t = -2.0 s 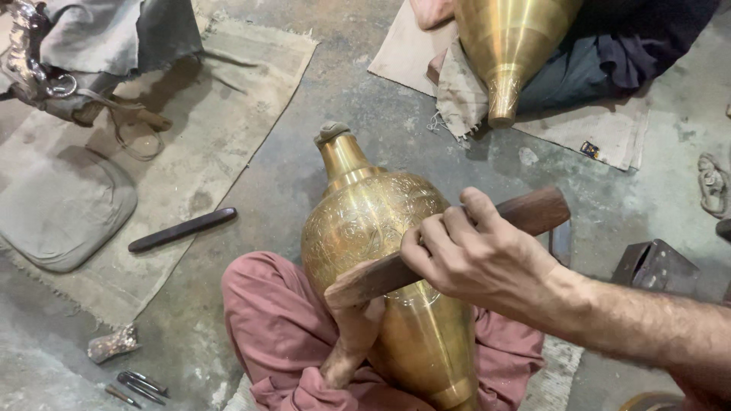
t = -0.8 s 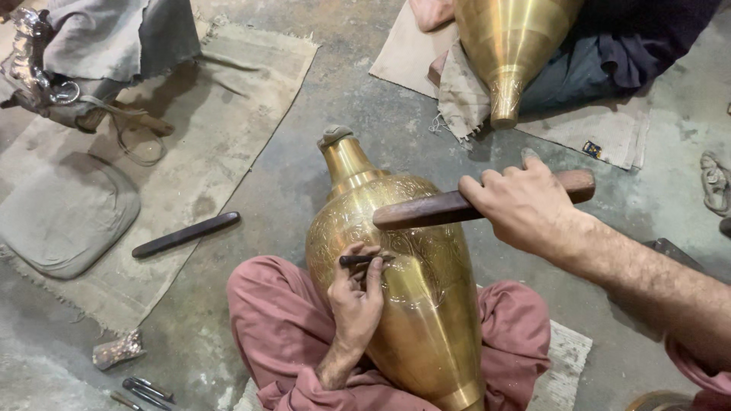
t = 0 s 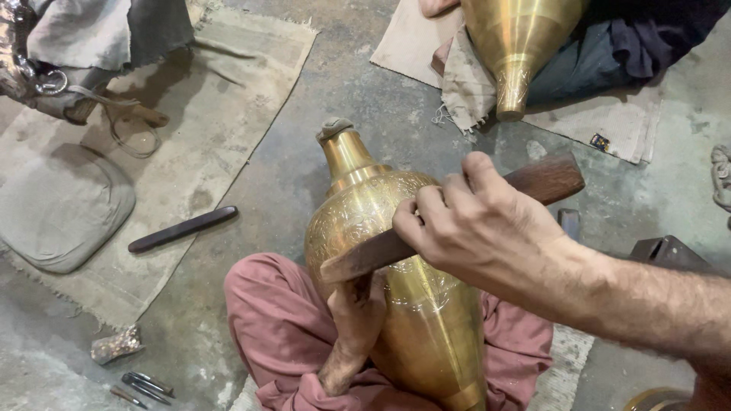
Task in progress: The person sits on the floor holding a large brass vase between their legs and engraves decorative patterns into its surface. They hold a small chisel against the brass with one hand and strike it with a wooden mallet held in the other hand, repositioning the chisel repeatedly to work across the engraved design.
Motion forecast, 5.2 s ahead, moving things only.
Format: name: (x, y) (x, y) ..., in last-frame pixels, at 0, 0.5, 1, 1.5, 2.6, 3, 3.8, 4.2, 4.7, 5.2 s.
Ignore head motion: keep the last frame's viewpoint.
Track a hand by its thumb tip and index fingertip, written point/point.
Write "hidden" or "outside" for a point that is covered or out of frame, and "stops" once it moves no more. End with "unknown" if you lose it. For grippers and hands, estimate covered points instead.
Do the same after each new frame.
flat wooden mallet with worn pale end: (452, 221) (419, 258) (452, 232) (433, 198) (471, 191) (459, 195) (419, 252) (456, 229) (472, 232) (515, 290)
small dark metal chisel: (363, 287) (364, 289) (366, 292) (374, 247) (394, 228) (394, 233) (375, 263) (366, 279) (335, 273) (309, 268)
left hand: (377, 277)/(358, 259) (382, 279)/(375, 270) (384, 273)/(376, 263) (386, 257)/(382, 248) (397, 247)/(392, 239) (397, 252)/(392, 241) (384, 275)/(375, 262) (386, 274)/(372, 259) (372, 272)/(372, 262) (321, 272)/(308, 247)
right hand: (433, 210)/(431, 190) (427, 253)/(412, 225) (436, 229)/(428, 203) (449, 190)/(442, 176) (486, 195)/(470, 176) (477, 203)/(468, 183) (433, 241)/(427, 228) (472, 224)/(447, 200) (453, 227)/(454, 197) (490, 295)/(499, 288)

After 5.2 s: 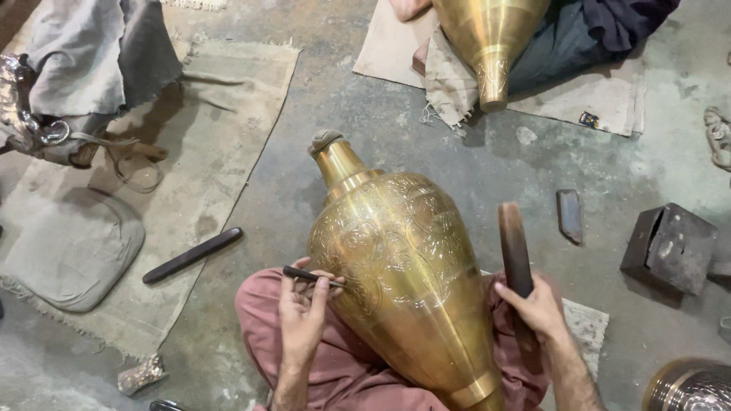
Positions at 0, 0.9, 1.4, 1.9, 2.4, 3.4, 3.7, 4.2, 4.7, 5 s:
flat wooden mallet with worn pale end: (517, 275) (517, 303) (517, 291) (455, 225) (362, 222) (357, 210) (375, 216) (385, 210) (383, 193) (373, 206)
small dark metal chisel: (312, 277) (342, 301) (348, 258) (358, 252) (345, 263) (353, 253) (356, 253) (376, 244) (376, 240) (364, 248)
left hand: (324, 280)/(309, 258) (359, 315)/(347, 294) (363, 273)/(352, 253) (368, 264)/(359, 248) (356, 273)/(346, 255) (364, 262)/(353, 246) (366, 260)/(357, 246) (373, 260)/(377, 241) (367, 262)/(372, 232) (369, 264)/(365, 250)
right hand: (493, 283)/(502, 276) (493, 308)/(499, 298) (494, 303)/(504, 288) (484, 236)/(477, 208) (397, 230)/(384, 196) (402, 217)/(391, 196) (408, 205)/(400, 194) (425, 216)/(411, 195) (410, 213)/(411, 188) (417, 223)/(406, 198)

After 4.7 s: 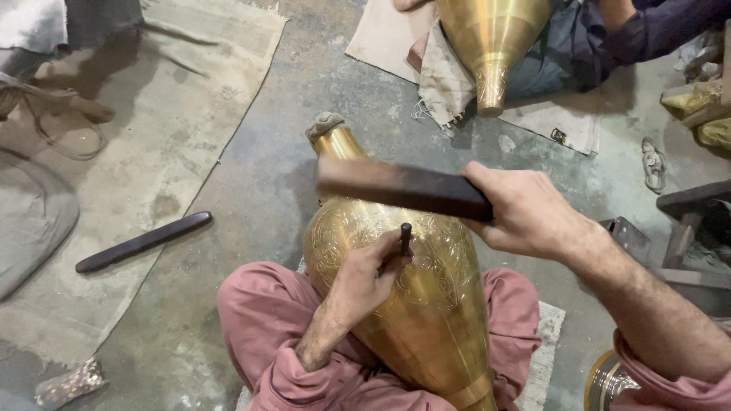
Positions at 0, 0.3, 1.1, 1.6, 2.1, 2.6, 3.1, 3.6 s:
flat wooden mallet with worn pale end: (432, 192) (424, 205) (378, 245) (396, 245) (392, 254) (392, 266) (463, 230) (395, 228)
small dark metal chisel: (405, 240) (391, 247) (372, 273) (372, 282) (365, 281) (372, 272) (381, 261) (383, 259)
left hand: (393, 263)/(403, 230) (395, 265)/(392, 249) (387, 276)/(375, 262) (385, 281)/(379, 268) (385, 281)/(377, 270) (373, 279)/(363, 266) (394, 272)/(378, 245) (395, 272)/(385, 253)
right hand: (462, 215)/(464, 190) (473, 226)/(465, 199) (422, 246)/(418, 225) (438, 232)/(424, 218) (424, 247)/(421, 232) (449, 251)/(432, 241) (495, 246)/(491, 223) (447, 231)/(443, 216)

